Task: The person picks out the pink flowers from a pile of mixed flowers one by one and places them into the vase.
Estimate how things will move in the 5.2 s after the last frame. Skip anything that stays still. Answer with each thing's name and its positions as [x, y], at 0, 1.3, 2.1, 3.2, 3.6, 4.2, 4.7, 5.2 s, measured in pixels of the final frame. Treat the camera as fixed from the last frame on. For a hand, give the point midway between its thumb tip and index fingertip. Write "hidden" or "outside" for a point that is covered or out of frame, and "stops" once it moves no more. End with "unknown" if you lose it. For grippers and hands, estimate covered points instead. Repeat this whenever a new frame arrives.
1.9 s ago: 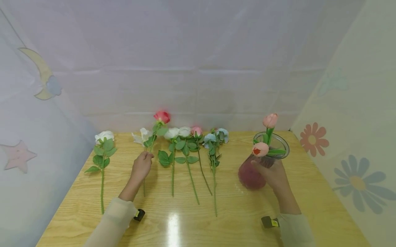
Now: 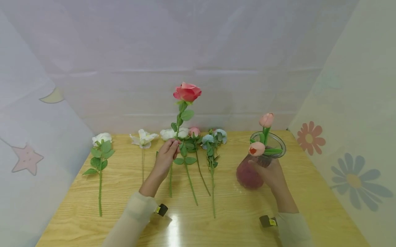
large red-pink open rose: [179, 123] [204, 97] [232, 72] [248, 78] [251, 86] [256, 105] [258, 114] [252, 121]
left hand: [183, 142] [212, 121] [241, 104] [263, 104] [265, 113] [266, 127] [267, 132] [264, 139]

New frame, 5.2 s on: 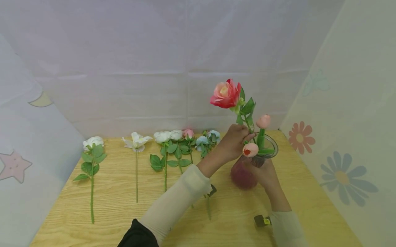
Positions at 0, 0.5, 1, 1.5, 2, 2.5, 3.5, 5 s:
large red-pink open rose: [246, 121] [250, 135] [250, 144] stops
left hand: [258, 139] [265, 135] [264, 142] [253, 141] [230, 147] [216, 149] [201, 161] [197, 169]

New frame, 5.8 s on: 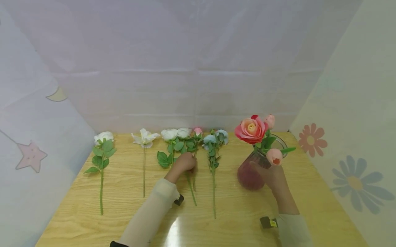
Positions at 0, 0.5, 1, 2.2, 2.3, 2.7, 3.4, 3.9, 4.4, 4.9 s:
light pink rosebud with thin dark stem: [196, 153] [195, 152] [194, 150] [201, 139] [202, 138] [207, 129] [216, 118] [225, 105] [244, 83] [290, 76]
left hand: [199, 164] [199, 164] [198, 159] [205, 145] [207, 143] [211, 137] [221, 125] [230, 111] [251, 94] [299, 90]

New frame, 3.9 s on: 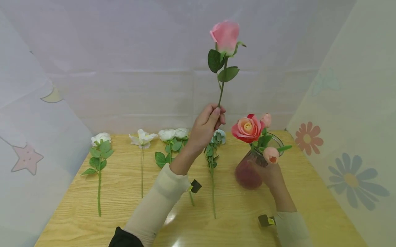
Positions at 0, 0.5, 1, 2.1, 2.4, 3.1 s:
light pink rosebud with thin dark stem: [219, 104] [238, 83] [283, 75] [285, 107] [277, 113] hidden
left hand: [227, 110] [247, 93] [293, 89] [294, 113] [285, 122] unknown

